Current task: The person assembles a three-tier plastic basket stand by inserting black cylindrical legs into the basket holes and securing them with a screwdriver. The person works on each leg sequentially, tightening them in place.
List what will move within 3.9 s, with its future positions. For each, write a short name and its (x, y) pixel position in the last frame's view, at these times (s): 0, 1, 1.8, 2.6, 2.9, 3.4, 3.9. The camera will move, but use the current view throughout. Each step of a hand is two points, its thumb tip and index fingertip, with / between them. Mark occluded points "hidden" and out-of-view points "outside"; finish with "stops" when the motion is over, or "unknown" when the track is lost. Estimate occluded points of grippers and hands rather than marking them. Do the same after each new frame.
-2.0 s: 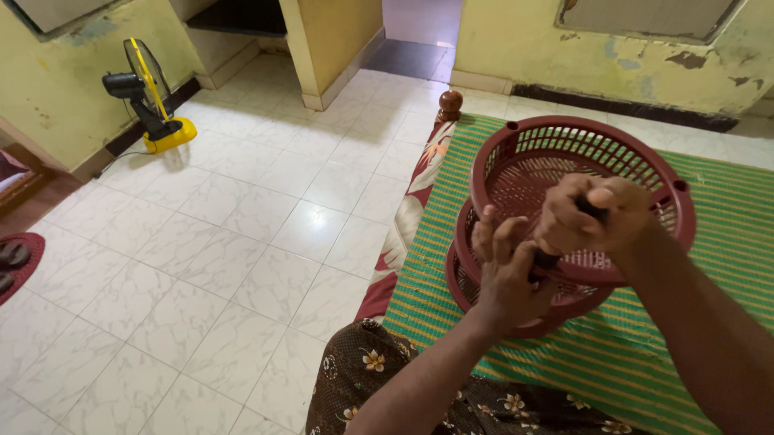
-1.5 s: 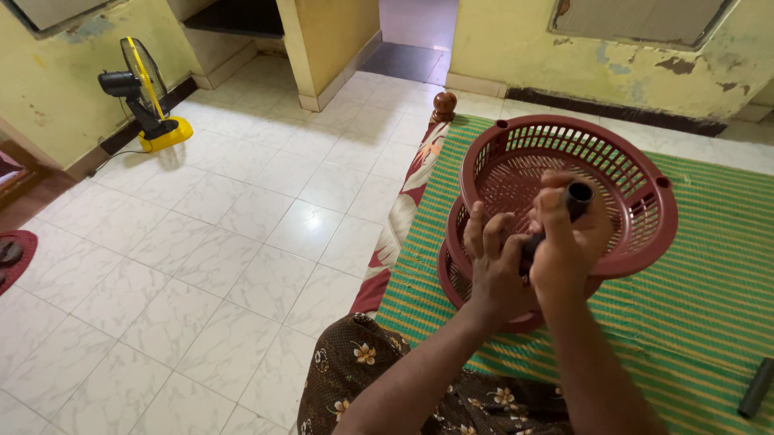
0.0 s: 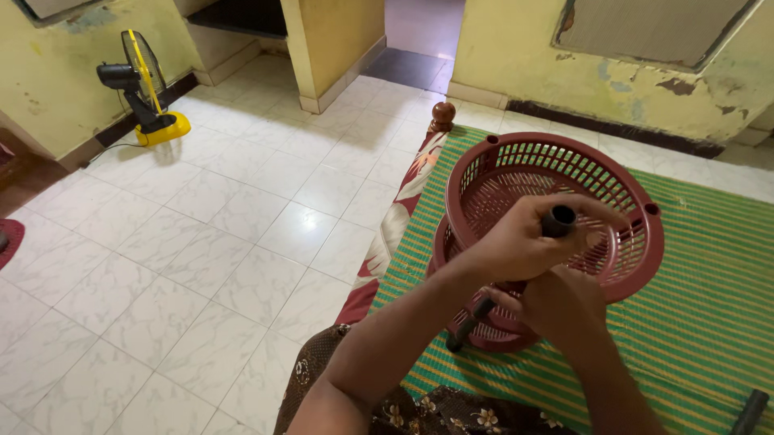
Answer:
left hand: (595, 237)/(615, 225) (588, 247)/(590, 234) (589, 266)/(593, 254) (587, 269)/(594, 263) (595, 266)/(628, 258) (595, 222)/(597, 207) (611, 254)/(636, 246)

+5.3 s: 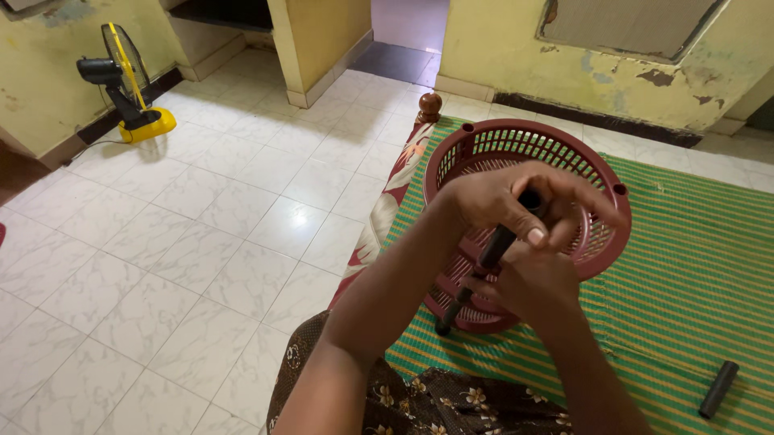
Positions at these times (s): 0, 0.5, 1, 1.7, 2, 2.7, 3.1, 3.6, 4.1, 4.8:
left hand: (529, 249)/(603, 229) (564, 181)/(577, 155) (565, 244)/(597, 236) (536, 238)/(578, 236) (556, 197)/(577, 175) (571, 227)/(596, 213) (546, 254)/(589, 234) (554, 204)/(562, 181) (559, 264)/(600, 257) (545, 256)/(599, 239)
right hand: (469, 289)/(504, 273) (478, 278)/(498, 258) (469, 291)/(505, 274) (464, 287)/(503, 269) (472, 289)/(493, 266) (471, 291)/(494, 270) (475, 293)/(497, 265) (482, 282)/(499, 257) (477, 279)/(484, 252) (471, 283)/(504, 262)

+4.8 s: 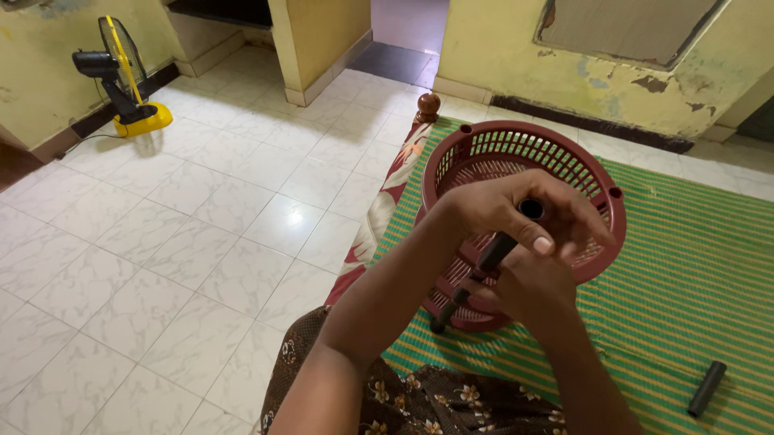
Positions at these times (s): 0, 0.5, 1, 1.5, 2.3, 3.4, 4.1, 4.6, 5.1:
black cylindrical leg tube: (509, 238) (526, 237) (518, 251) (514, 252) (521, 246) (518, 250) (534, 255) (534, 235) (519, 248)
left hand: (545, 258)/(600, 241) (572, 201)/(586, 177) (568, 272)/(616, 264) (566, 262)/(598, 243) (579, 249)/(595, 229) (525, 228)/(566, 242) (555, 238)/(579, 231) (579, 234)/(561, 203) (535, 258)/(590, 250)
right hand: (469, 283)/(503, 263) (478, 294)/(495, 259) (470, 294)/(494, 263) (476, 293)/(503, 269) (479, 290)/(501, 266) (478, 297)/(505, 282) (485, 293)/(504, 243) (485, 277)/(504, 251) (477, 286)/(495, 259)

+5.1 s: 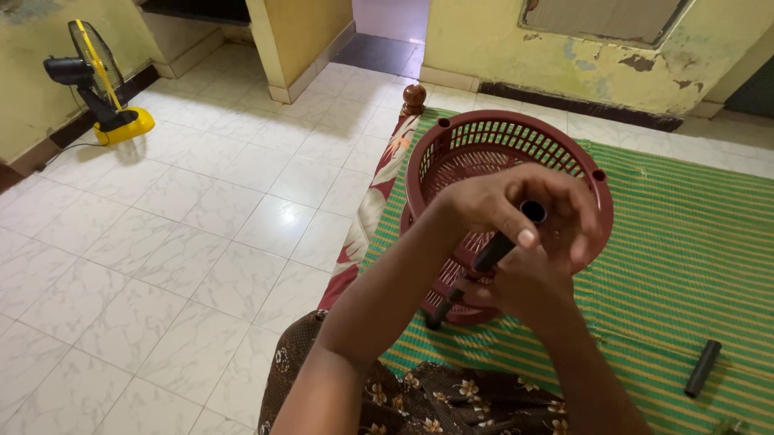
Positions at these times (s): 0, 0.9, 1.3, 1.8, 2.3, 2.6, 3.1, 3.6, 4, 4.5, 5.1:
maroon three-tier plastic basket stand: (501, 210) (504, 211) (485, 209) stops
black cylindrical leg tube: (508, 238) (502, 247) (514, 219) (604, 359) (711, 363) (674, 363) stops
screwdriver with yellow shaft and black handle: hidden hidden (712, 434) (712, 434) (712, 434) (712, 434) (712, 434) (712, 434) (712, 434) (705, 433) (697, 431)
left hand: (523, 248)/(579, 238) (532, 254)/(537, 243) (543, 257)/(545, 232) (621, 390)/(632, 373) outside/(664, 410) (614, 385)/(625, 355) (551, 378)/(566, 351) (516, 332)/(546, 338) (684, 419)/(691, 406) outside/(674, 395) (648, 429)/(649, 401)
right hand: (469, 278)/(486, 249) (478, 277)/(497, 252) (487, 272)/(488, 230) (626, 386)/(627, 340) (724, 372)/outside (716, 389)/(746, 385) (631, 341)/(619, 319) (622, 374)/(612, 339) outside (686, 421)/(713, 412) (702, 419)/(717, 417)

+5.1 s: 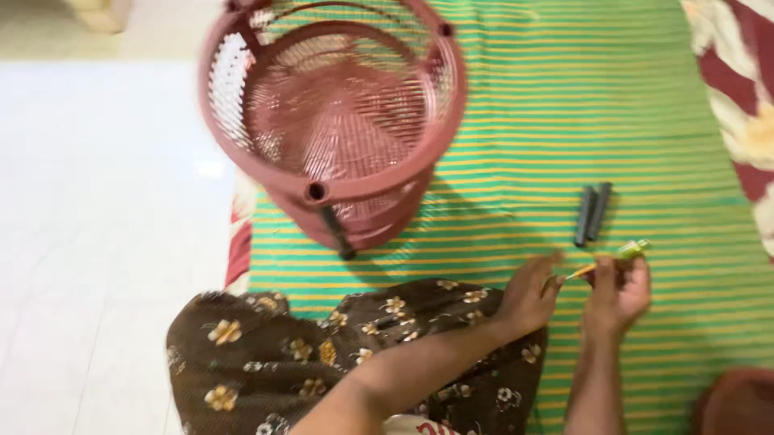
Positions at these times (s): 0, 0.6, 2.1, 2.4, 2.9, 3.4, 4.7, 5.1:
maroon three-tier plastic basket stand: (339, 127) (339, 127) (346, 108) (352, 109) (355, 111) (354, 111) (374, 108) (328, 95)
screwdriver with yellow shaft and black handle: (601, 265) (349, 275) (407, 244) (391, 237) (380, 237) (394, 233) (391, 232) (446, 236)
left hand: (560, 279)/(559, 254) (284, 277)/(278, 271) (354, 189)/(368, 184) (352, 196)/(368, 201) (355, 193)/(373, 199) (352, 194)/(373, 194) (368, 205)/(380, 201) (267, 173)/(291, 160)
right hand: (604, 255)/(616, 249) (372, 279)/(361, 263) (407, 244)/(394, 251) (389, 242)/(378, 238) (381, 240)/(364, 236) (396, 238)/(380, 236) (390, 246)/(376, 232) (444, 241)/(430, 229)

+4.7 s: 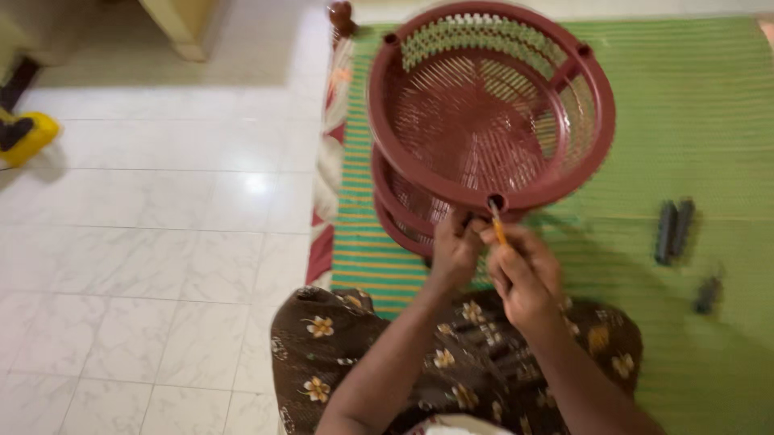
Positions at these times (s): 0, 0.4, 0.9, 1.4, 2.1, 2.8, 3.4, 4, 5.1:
maroon three-tier plastic basket stand: (479, 133) (438, 122) (475, 146) (464, 140) (456, 137) (470, 160) (471, 150) (476, 152) (492, 147)
screwdriver with yellow shaft and black handle: (503, 242) (551, 252) (549, 268) (546, 262) (566, 254) (506, 221) (498, 210) (502, 228) (598, 268)
left hand: (480, 216)/(484, 215) (399, 181)/(409, 173) (317, 104)/(357, 109) (343, 96)/(367, 111) (524, 194)/(518, 179) (468, 160)/(479, 189) (474, 170)/(486, 198) (482, 188)/(487, 218) (401, 166)/(398, 170)
right hand: (510, 252)/(492, 239) (556, 253)/(539, 241) (551, 272)/(531, 264) (556, 263)/(528, 252) (577, 257)/(553, 235) (515, 226)/(489, 216) (505, 210)/(484, 205) (509, 231)/(488, 222) (600, 265)/(588, 253)

